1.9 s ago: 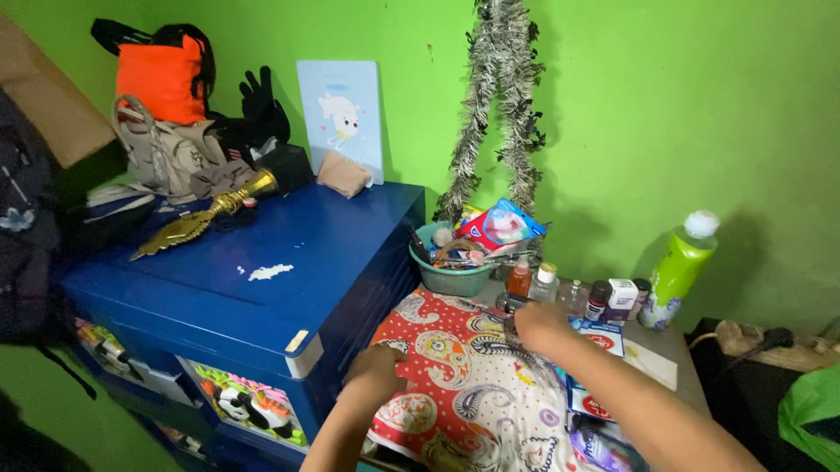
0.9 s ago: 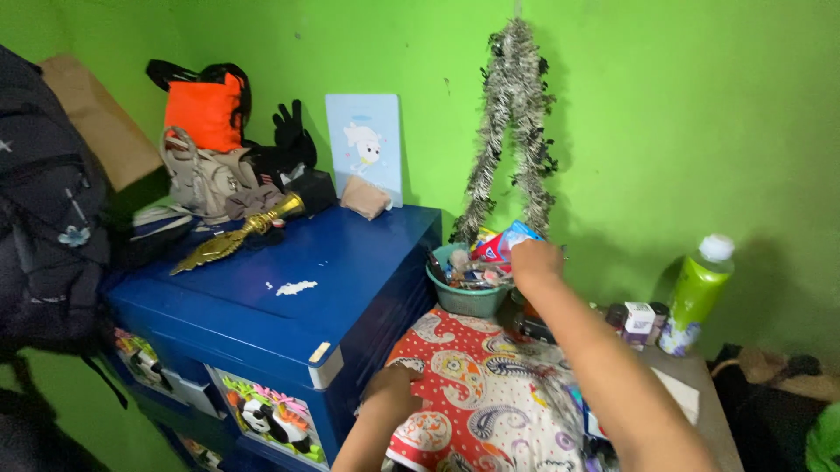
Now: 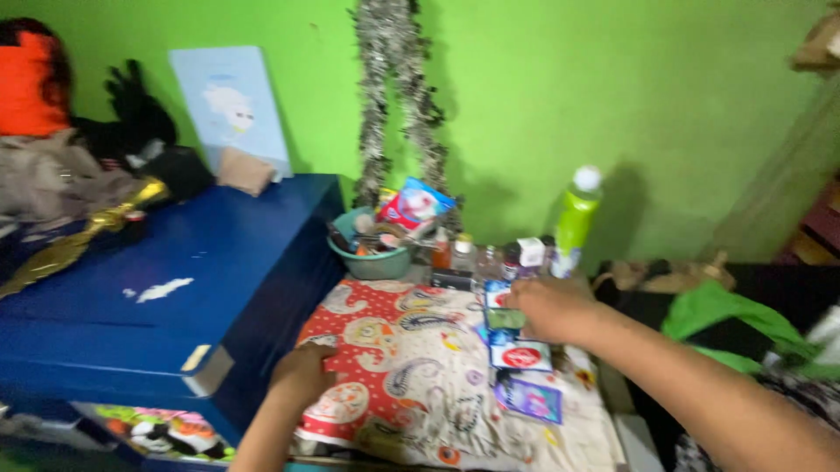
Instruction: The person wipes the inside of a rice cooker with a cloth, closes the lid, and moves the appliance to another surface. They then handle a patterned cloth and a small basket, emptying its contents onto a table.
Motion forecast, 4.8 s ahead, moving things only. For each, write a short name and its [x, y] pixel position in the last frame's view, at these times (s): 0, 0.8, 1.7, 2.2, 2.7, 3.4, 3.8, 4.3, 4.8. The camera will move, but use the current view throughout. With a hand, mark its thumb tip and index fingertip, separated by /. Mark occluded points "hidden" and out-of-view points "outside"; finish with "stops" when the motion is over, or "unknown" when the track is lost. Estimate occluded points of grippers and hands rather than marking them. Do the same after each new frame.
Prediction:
red and white paisley cloth: [427, 380] [433, 389] [434, 363] [433, 363] [435, 362] [412, 368] stops
blue Lifebuoy sachet strip: [512, 328] [521, 327] [536, 307] [534, 309] [540, 306] [561, 311] stops
purple sachet strip: [529, 397] [515, 356] [504, 342] [511, 341] [513, 336] [592, 373] stops
bunch of black keys: hidden [499, 368] [499, 368] [501, 363] [494, 349] [507, 334] [511, 336] [694, 313] hidden
left hand: [337, 377]/[335, 351] [407, 368]/[403, 347] [442, 429]/[442, 406] [431, 431]/[439, 403] [437, 427]/[444, 403] [490, 345]/[494, 339] [488, 333]/[492, 324] [515, 341]/[524, 330] [478, 342]/[487, 335]
right hand: [526, 336]/[508, 309] [553, 361]/[547, 359] [514, 374]/[487, 357] [521, 363]/[491, 344] [501, 361]/[488, 354] [514, 315]/[510, 308] [518, 326]/[507, 312] [692, 311]/[685, 294] [704, 313]/[685, 301]

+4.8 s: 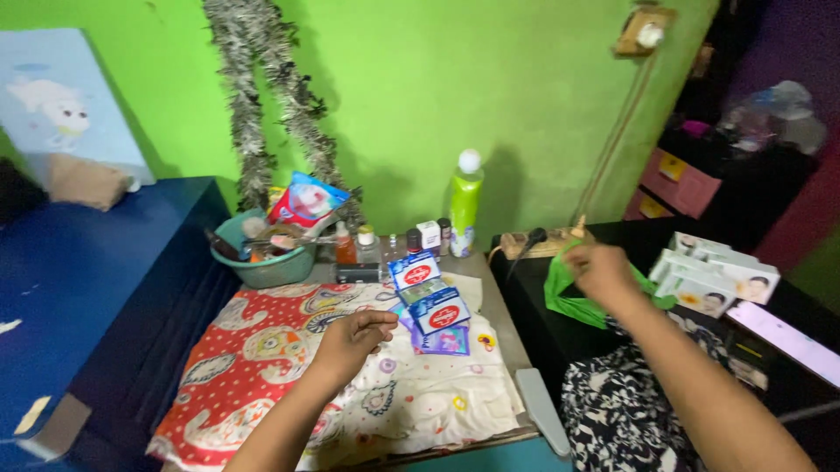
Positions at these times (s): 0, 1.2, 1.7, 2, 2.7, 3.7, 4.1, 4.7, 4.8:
red and white paisley cloth: [361, 380] [336, 359] [352, 340] [335, 366] [333, 372] [332, 375] [325, 371] stops
blue Lifebuoy sachet strip: [429, 292] [426, 288] [419, 287] [412, 286] [403, 326] [408, 325] [415, 322] [406, 320] [406, 320]
left hand: [386, 329]/[395, 321] [366, 389]/[363, 381] [352, 364]/[370, 352] [373, 442]/[386, 414] [347, 334]/[349, 311] [361, 322]/[357, 305] [270, 364]/[239, 366] [238, 383]/[195, 342] [210, 352]/[204, 339]
right hand: [577, 267]/[562, 260] [451, 317]/[432, 299] [442, 309]/[431, 297] [436, 295]/[431, 289] [455, 307]/[446, 302] [427, 334]/[423, 335] [442, 320]/[436, 325] [434, 323]/[428, 329] [435, 324]/[427, 330]

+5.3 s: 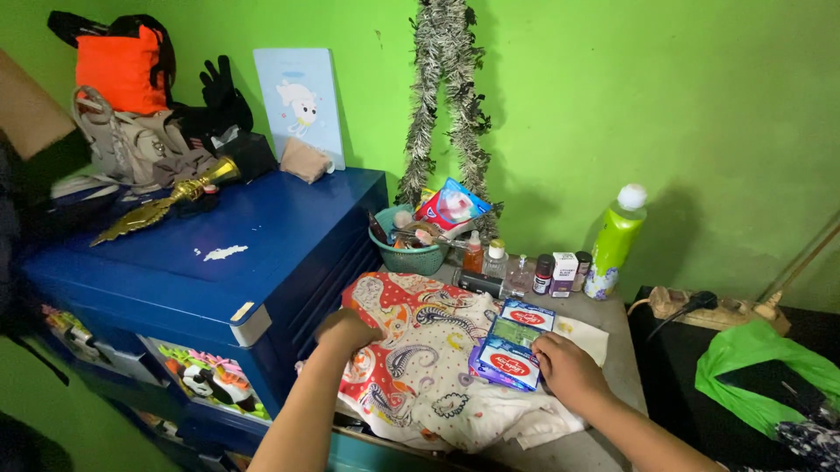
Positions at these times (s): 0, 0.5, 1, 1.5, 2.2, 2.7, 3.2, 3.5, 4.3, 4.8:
red and white paisley cloth: [427, 357] [430, 356] [421, 361] [423, 366] [430, 295] [433, 270] [418, 245] [418, 230] [391, 200] [339, 201]
blue Lifebuoy sachet strip: [516, 342] [513, 345] [513, 346] [520, 337] [514, 303] [501, 298] [494, 319] [501, 318] [497, 347] [497, 347]
purple sachet strip: [488, 372] [488, 372] [488, 372] [488, 372] [495, 300] [487, 299] [480, 346] [482, 345] [474, 341] [491, 349]
left hand: [389, 337]/[360, 335] [399, 281]/[389, 280] [384, 312]/[336, 303] [388, 337]/[367, 317] [410, 217]/[398, 216] [416, 176]/[401, 163] [406, 151]/[394, 138] [408, 120]/[392, 98] [364, 111]/[338, 70] [317, 131]/[301, 75]
right hand: [546, 356]/[536, 357] [529, 361]/[525, 362] [542, 372]/[533, 377] [482, 393]/[477, 394] [484, 353]/[483, 352] [494, 354]/[480, 339] [506, 368]/[491, 364] [508, 355]/[498, 356] [485, 349]/[481, 358] [446, 310]/[449, 287]

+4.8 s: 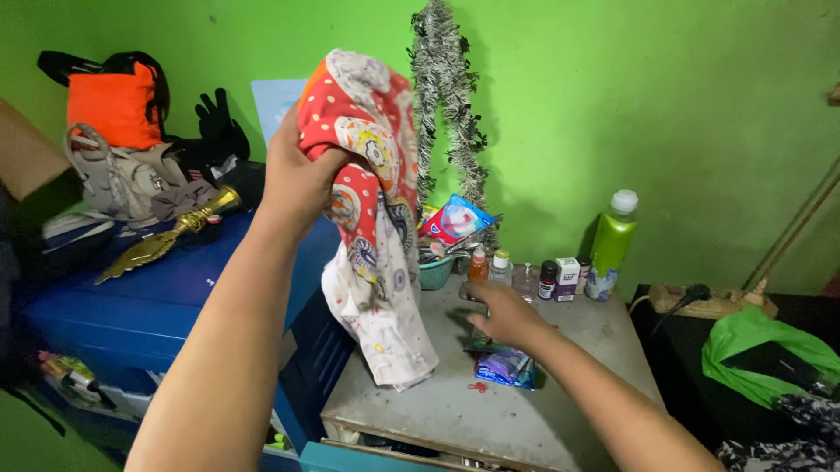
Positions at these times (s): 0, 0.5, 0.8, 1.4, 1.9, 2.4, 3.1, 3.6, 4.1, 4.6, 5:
red and white paisley cloth: [371, 216] [354, 257] [410, 287] outside outside outside outside outside hidden hidden hidden
teal plastic basket: [436, 271] [436, 271] [436, 271] [436, 271] [436, 271] [436, 271] [436, 271] [436, 271] [436, 271] [436, 271] [400, 244]
left hand: [350, 152]/[334, 99] [233, 195]/[184, 129] [305, 275]/[249, 210] outside outside outside outside outside/[760, 439] [444, 427]/[455, 394] [366, 361]/[376, 339] [361, 323]/[365, 305]
right hand: [468, 317]/[466, 295] [450, 291]/[450, 271] [548, 300]/[550, 267] outside unknown

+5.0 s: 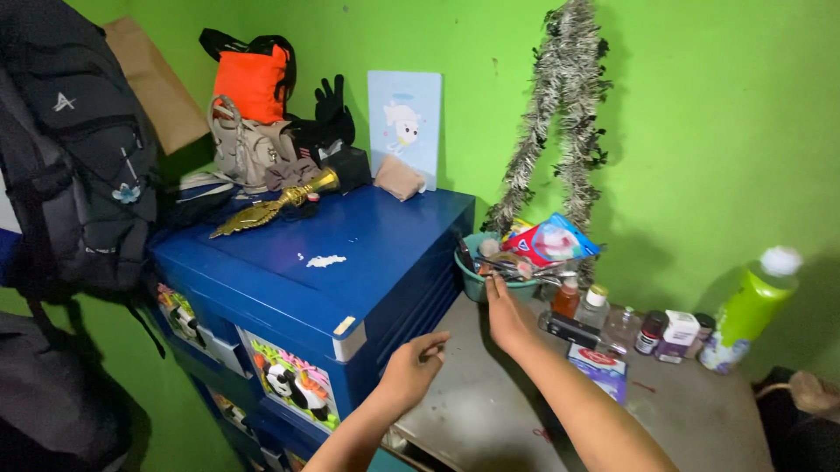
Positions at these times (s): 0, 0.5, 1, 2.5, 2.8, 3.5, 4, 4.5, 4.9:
teal plastic basket: [492, 273] [487, 295] [496, 334] [496, 315] [504, 314] [514, 325] [521, 320] [522, 312] [549, 317]
red and blue pouch: [551, 241] [551, 255] [559, 288] [556, 290] [576, 314] [563, 307] [623, 340] [644, 346] [644, 346]
yellow detergent sachet: [520, 228] [505, 241] [507, 269] [518, 257] [546, 266] [569, 286] [575, 304] [575, 316] [605, 332]
left hand: [441, 354]/[448, 334] [449, 345]/[443, 317] [452, 309]/[454, 299] [471, 316]/[456, 282] [497, 322]/[493, 296] [531, 338]/[482, 288] [535, 354]/[493, 288] [539, 352]/[493, 287] [557, 367]/[527, 292]
right hand: [510, 320]/[489, 276] [501, 332]/[489, 295] [528, 417]/[524, 406] [515, 354]/[544, 302] [545, 380]/[546, 355] [548, 387]/[558, 343] [564, 401]/[573, 371] [589, 387]/[589, 371] [595, 374]/[594, 368]

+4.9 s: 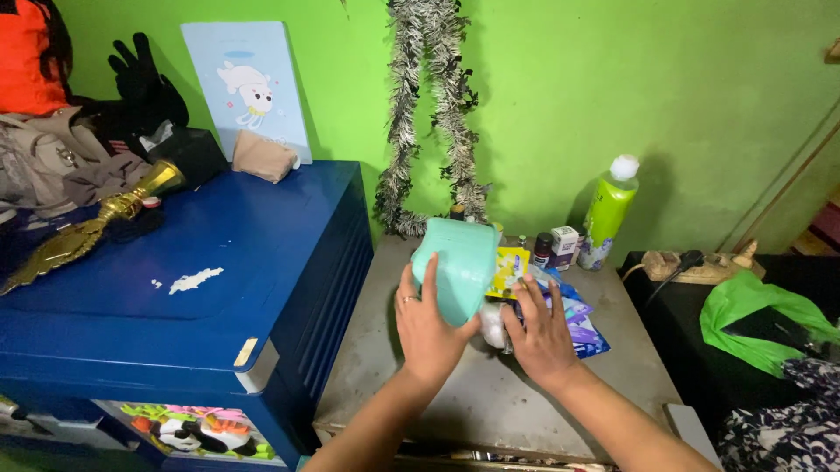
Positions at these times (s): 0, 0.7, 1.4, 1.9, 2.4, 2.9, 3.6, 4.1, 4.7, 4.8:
teal plastic basket: [454, 269] [469, 285] [421, 257] [402, 262] [394, 267] [390, 266] [399, 267] [401, 281] [362, 253] [367, 251]
yellow detergent sachet: [508, 271] [515, 300] stops
white charger with cable: hidden hidden [435, 325] [435, 325] [435, 325] [435, 325] [427, 327] [455, 305] [437, 319] [438, 320]
left hand: [474, 318]/[431, 254] [481, 349]/[472, 277] [438, 305]/[395, 247] [416, 301]/[368, 253] [406, 305]/[353, 262] [402, 302]/[346, 263] [409, 312]/[365, 260] [404, 345]/[390, 276] [379, 301]/[313, 257] [385, 300]/[317, 257]
right hand: [507, 312]/[505, 308] [518, 346]/[496, 335] [519, 380]/[480, 325] [414, 409]/[416, 392] [407, 451]/[372, 449] [389, 427]/[379, 425] [429, 380]/[410, 341] [452, 358]/[432, 335] [452, 373]/[440, 332] [454, 374]/[441, 329]

